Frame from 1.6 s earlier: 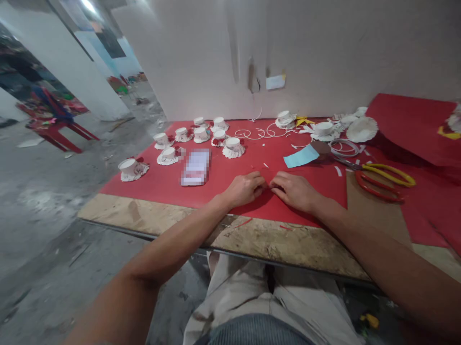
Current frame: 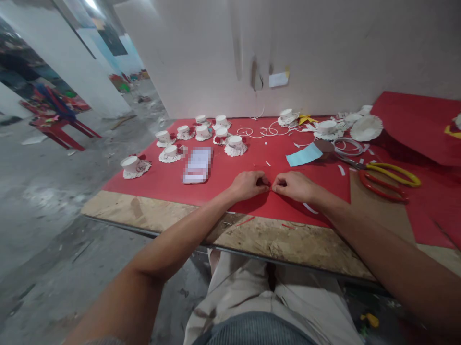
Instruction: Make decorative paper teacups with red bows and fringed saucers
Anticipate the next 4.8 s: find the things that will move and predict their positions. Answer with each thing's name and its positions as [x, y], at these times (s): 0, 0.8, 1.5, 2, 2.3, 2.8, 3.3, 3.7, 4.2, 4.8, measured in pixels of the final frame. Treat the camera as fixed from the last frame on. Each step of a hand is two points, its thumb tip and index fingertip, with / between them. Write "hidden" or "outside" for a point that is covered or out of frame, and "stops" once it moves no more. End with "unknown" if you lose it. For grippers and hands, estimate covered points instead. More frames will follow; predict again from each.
small red paper bow: [271, 188] [271, 188] [271, 185] [270, 186] [270, 186] [270, 187] [271, 189] [271, 185] [269, 180] [270, 178]
left hand: [267, 187]/[267, 185] [268, 188]/[267, 186] [265, 187]/[267, 188] [267, 188]/[266, 190] [266, 188]/[266, 190] [262, 190]/[265, 193] [269, 191]/[271, 193] [275, 185]/[270, 191] [270, 177]/[263, 179] [274, 179]/[269, 177]
right hand: [276, 188]/[276, 191] [275, 189]/[275, 190] [276, 187]/[277, 189] [274, 187]/[273, 187] [277, 186]/[273, 188] [275, 188]/[273, 189] [277, 188]/[275, 191] [275, 185]/[271, 188] [273, 179]/[270, 182] [276, 181]/[278, 186]

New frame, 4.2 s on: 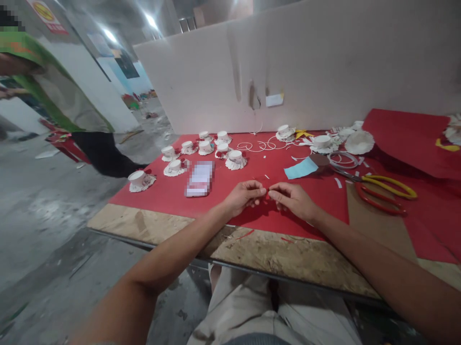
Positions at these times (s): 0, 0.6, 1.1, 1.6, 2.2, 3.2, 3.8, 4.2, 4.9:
small red paper bow: [267, 194] [268, 191] [269, 190] [270, 197] [268, 193] [308, 236] outside [292, 319] outside
left hand: [268, 191]/[262, 192] [271, 193]/[267, 191] [270, 198]/[268, 186] [271, 200]/[266, 200] [269, 194]/[266, 194] [314, 243]/[305, 240] unknown
right hand: [271, 193]/[268, 195] [274, 195]/[276, 199] [279, 194]/[275, 195] [276, 199]/[276, 204] [272, 199]/[274, 203] [331, 251]/[321, 244] outside outside outside/[297, 339]

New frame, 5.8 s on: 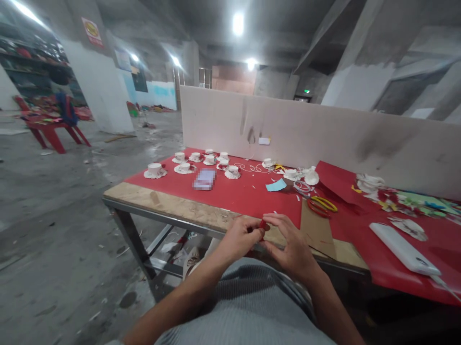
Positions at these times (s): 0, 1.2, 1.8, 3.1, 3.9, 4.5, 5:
small red paper bow: [263, 226] [264, 228] [269, 237] [266, 224] [267, 228] [268, 230] [271, 233]
left hand: [263, 232]/[269, 237] [259, 233]/[263, 243] [270, 237]/[268, 241] [269, 224]/[268, 228] [269, 226]/[266, 229] [271, 232]/[268, 233] [274, 234]/[272, 238]
right hand: [266, 239]/[263, 222] [269, 233]/[266, 229] [277, 230]/[277, 236] [275, 233]/[267, 232] [279, 229]/[273, 228] [275, 229]/[266, 223] [277, 231]/[277, 232]

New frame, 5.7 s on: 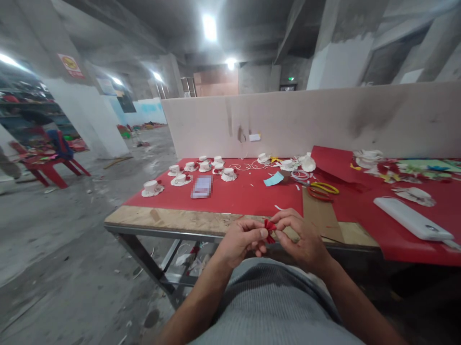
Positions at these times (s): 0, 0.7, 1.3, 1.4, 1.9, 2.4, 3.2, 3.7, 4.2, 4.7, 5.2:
small red paper bow: [269, 230] [250, 198] [249, 172] stops
left hand: [271, 232]/[269, 233] [253, 200]/[252, 204] [249, 166]/[248, 169] [248, 168]/[247, 171] [247, 168]/[245, 172] [248, 169]/[246, 172] [249, 170]/[249, 175] [249, 170]/[247, 171] stops
right hand: [279, 231]/[279, 234] [276, 216]/[273, 212] [248, 173]/[249, 174] [249, 173]/[249, 174] [249, 173]/[249, 171] [248, 173]/[246, 172] [250, 174]/[248, 174] [250, 173]/[248, 174] [249, 174]/[247, 175] [250, 174]/[248, 174] [249, 174]/[250, 172]

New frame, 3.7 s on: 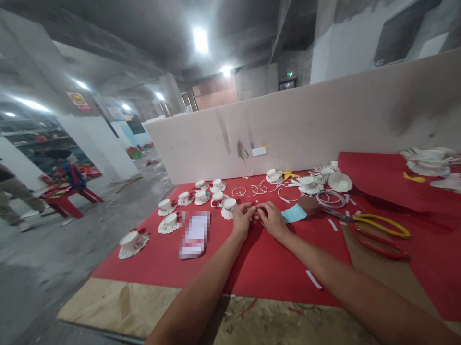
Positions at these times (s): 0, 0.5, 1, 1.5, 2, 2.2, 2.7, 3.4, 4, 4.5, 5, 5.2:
left hand: [258, 207]/[255, 205] [258, 207]/[257, 205] [258, 208]/[258, 208] [255, 207]/[253, 209] [255, 207]/[253, 209] [255, 207]/[253, 210] [259, 210]/[259, 205] stops

